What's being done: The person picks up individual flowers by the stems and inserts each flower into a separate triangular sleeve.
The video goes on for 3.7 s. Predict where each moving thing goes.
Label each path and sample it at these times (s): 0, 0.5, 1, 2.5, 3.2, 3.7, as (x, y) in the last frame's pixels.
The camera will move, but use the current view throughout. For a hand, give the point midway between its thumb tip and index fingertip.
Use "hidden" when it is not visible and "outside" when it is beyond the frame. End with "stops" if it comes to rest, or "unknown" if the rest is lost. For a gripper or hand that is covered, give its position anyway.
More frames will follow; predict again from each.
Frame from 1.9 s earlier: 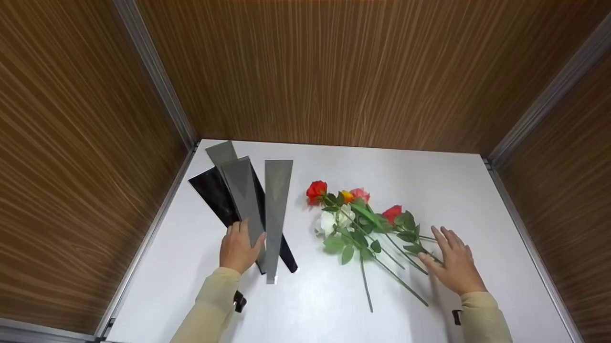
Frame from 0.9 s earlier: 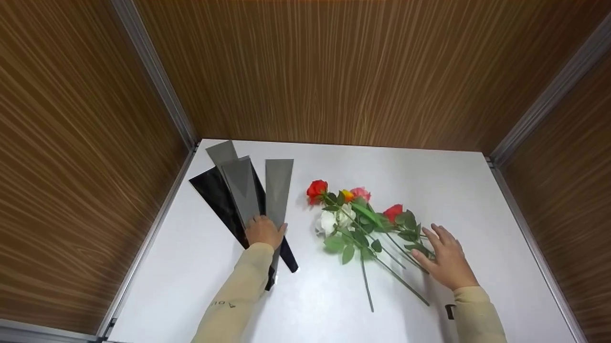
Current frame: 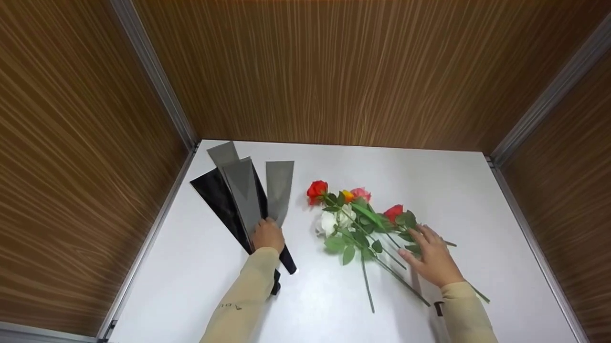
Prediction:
gray triangular flower sleeve: (278, 210) (282, 212) (286, 212) (357, 244) (362, 224) (377, 213)
left hand: (281, 223) (283, 216) (294, 204) (363, 240) (335, 240) (316, 228)
right hand: (409, 237) (406, 237) (403, 237) (386, 211) (412, 198) (430, 201)

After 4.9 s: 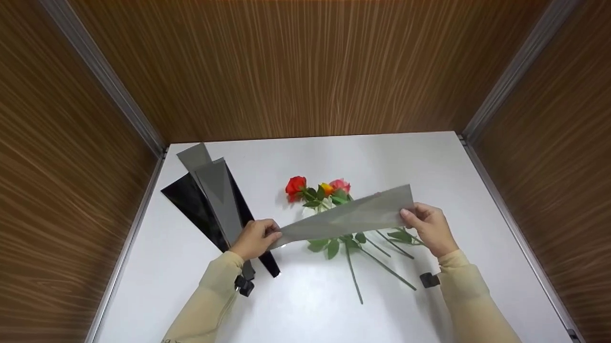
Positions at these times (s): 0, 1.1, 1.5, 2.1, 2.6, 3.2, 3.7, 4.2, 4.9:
gray triangular flower sleeve: (349, 217) (349, 223) (348, 222) (351, 220) (352, 219) (349, 224) (349, 222) (341, 226) (339, 227)
left hand: (287, 232) (286, 242) (296, 240) (300, 237) (300, 234) (316, 231) (321, 226) (330, 231) (321, 228)

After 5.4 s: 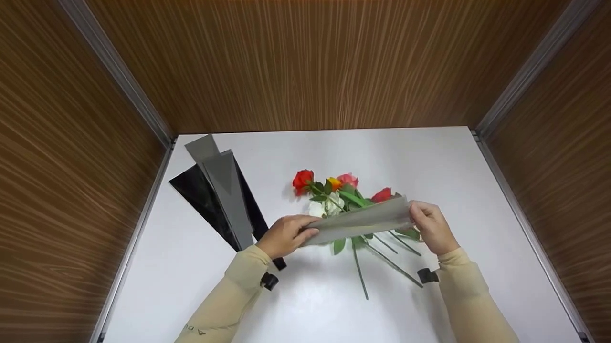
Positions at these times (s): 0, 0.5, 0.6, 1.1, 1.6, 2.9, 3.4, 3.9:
gray triangular flower sleeve: (347, 225) (346, 232) (346, 232) (340, 230) (337, 229) (316, 207) stops
left hand: (327, 224) (328, 228) (327, 228) (334, 231) (333, 226) (308, 211) stops
right hand: (410, 209) (401, 216) (398, 216) (394, 211) (393, 209) (401, 214) (387, 218) (384, 218)

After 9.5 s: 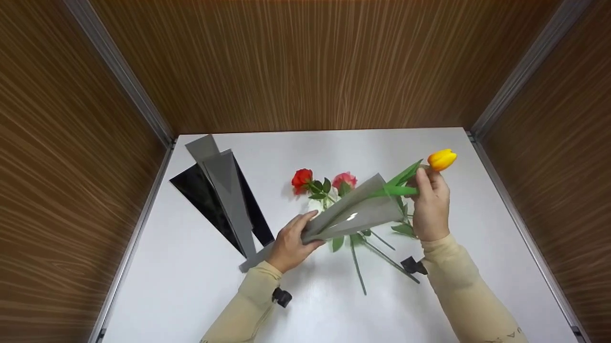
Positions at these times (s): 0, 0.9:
yellow-orange tulip: (380, 193) (355, 203)
right hand: (422, 165) (391, 173)

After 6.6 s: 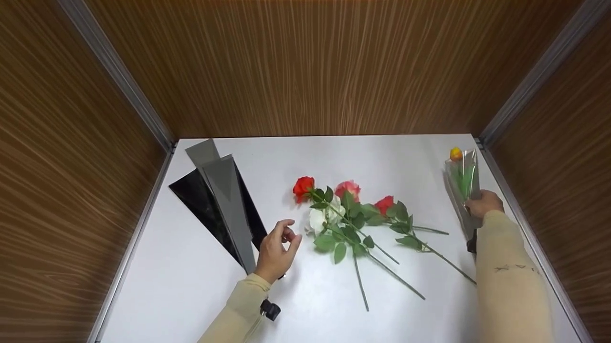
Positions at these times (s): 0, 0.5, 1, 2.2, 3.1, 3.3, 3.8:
gray triangular flower sleeve: hidden hidden (466, 217) (482, 206) stops
yellow-orange tulip: hidden hidden (463, 208) (477, 198) stops
left hand: (304, 226) (299, 228) (291, 232) (286, 237) (284, 234) stops

